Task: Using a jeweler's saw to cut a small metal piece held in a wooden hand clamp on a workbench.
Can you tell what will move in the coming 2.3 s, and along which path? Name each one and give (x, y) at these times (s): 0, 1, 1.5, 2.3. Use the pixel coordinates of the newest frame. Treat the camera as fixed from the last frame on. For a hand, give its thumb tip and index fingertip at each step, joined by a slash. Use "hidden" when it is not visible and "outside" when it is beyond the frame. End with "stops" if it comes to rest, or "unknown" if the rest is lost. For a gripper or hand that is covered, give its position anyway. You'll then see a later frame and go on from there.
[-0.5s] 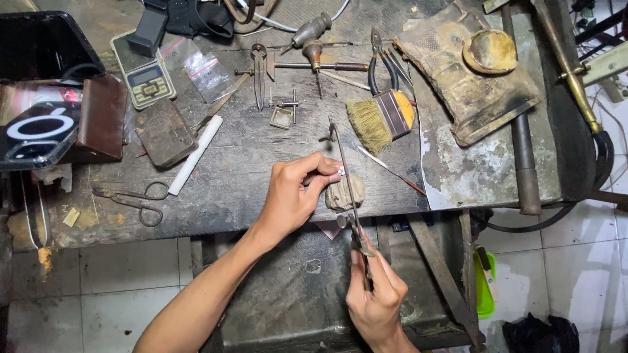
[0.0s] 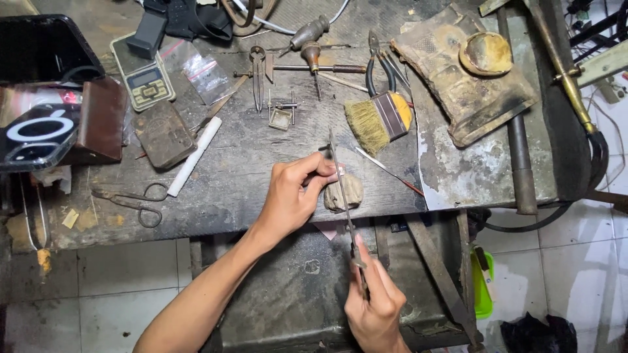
jeweler's saw: (348, 214) (348, 205) (347, 193) (349, 205)
right hand: (356, 263)/(360, 240) (353, 257)/(359, 234) (350, 248)/(348, 246) (351, 256)/(357, 233)

